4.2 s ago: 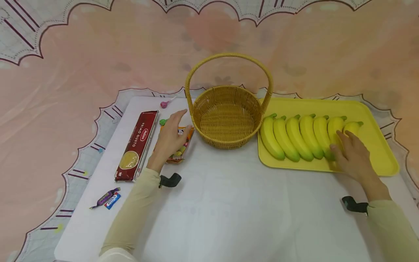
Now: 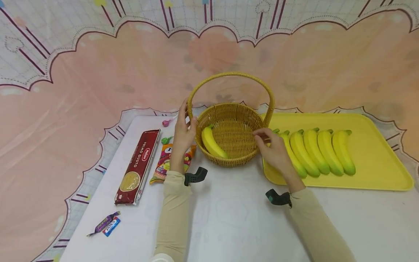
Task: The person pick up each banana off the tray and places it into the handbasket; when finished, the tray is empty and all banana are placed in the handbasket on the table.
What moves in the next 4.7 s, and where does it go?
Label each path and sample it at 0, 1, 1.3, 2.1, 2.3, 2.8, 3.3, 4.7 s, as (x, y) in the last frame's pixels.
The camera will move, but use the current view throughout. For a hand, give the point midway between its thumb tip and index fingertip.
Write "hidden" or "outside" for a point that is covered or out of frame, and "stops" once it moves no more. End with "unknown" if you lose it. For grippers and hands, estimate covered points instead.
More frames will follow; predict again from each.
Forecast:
yellow banana: (342, 151) (340, 149) (340, 149) (317, 142) (302, 142) (280, 145) (259, 138) (221, 138)
right hand: (250, 135) (340, 148) (339, 149) (319, 141) (307, 143) (283, 146) (261, 140) (218, 137)

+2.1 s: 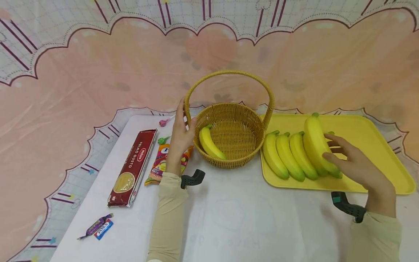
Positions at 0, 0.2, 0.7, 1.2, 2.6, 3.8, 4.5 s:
yellow banana: (318, 144) (303, 144) (280, 147) (258, 140) (219, 139) stops
right hand: (319, 143) (307, 145) (283, 148) (260, 142) (216, 138) (279, 129) (326, 147)

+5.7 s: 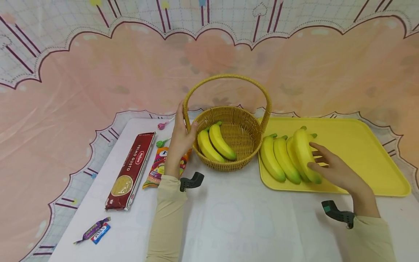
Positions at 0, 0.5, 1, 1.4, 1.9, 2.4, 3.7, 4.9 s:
yellow banana: (304, 154) (291, 155) (277, 160) (267, 156) (245, 138) (232, 133) (230, 141) (230, 141)
right hand: (304, 152) (291, 155) (280, 160) (269, 155) (244, 134) (230, 128) (247, 134) (303, 148)

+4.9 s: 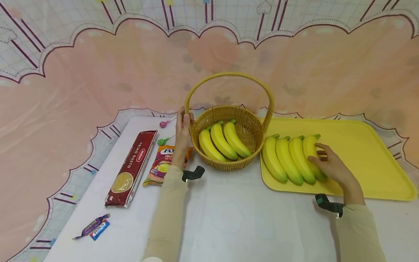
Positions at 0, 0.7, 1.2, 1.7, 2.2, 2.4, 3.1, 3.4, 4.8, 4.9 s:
yellow banana: (312, 156) (311, 158) (298, 157) (270, 158) (240, 148) (228, 143) (207, 141) (204, 141) (214, 144) (214, 144)
right hand: (306, 149) (308, 148) (297, 147) (268, 153) (237, 146) (226, 141) (204, 139) (201, 140) (282, 145) (288, 147)

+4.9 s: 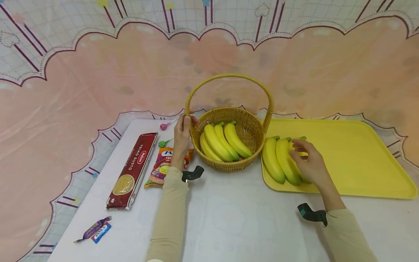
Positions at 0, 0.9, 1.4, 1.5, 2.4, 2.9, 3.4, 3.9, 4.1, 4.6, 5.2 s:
yellow banana: (235, 141) (235, 141) (235, 141) (235, 141) (235, 141) (235, 141) (235, 141) (235, 141) (235, 141) (235, 141) (227, 134)
yellow banana: (297, 151) (296, 159) (291, 156) (288, 155) (270, 156) (258, 157) (247, 148) (234, 137) (226, 136) (215, 139) (217, 142)
right hand: (288, 146) (294, 155) (290, 151) (288, 151) (271, 156) (256, 155) (245, 145) (232, 134) (224, 138) (212, 139) (221, 134)

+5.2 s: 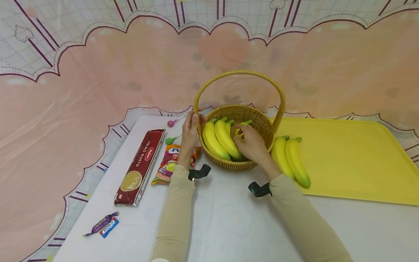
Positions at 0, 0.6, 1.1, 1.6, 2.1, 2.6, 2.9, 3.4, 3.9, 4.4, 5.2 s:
yellow banana: (295, 162) (295, 162) (295, 162) (295, 162) (295, 159) (295, 160) (295, 161) (287, 166) (275, 156) (259, 145) (243, 130)
right hand: (230, 133) (235, 135) (255, 133) (284, 144) (290, 155) (289, 156) (288, 157) (278, 162) (265, 152) (252, 139) (235, 130)

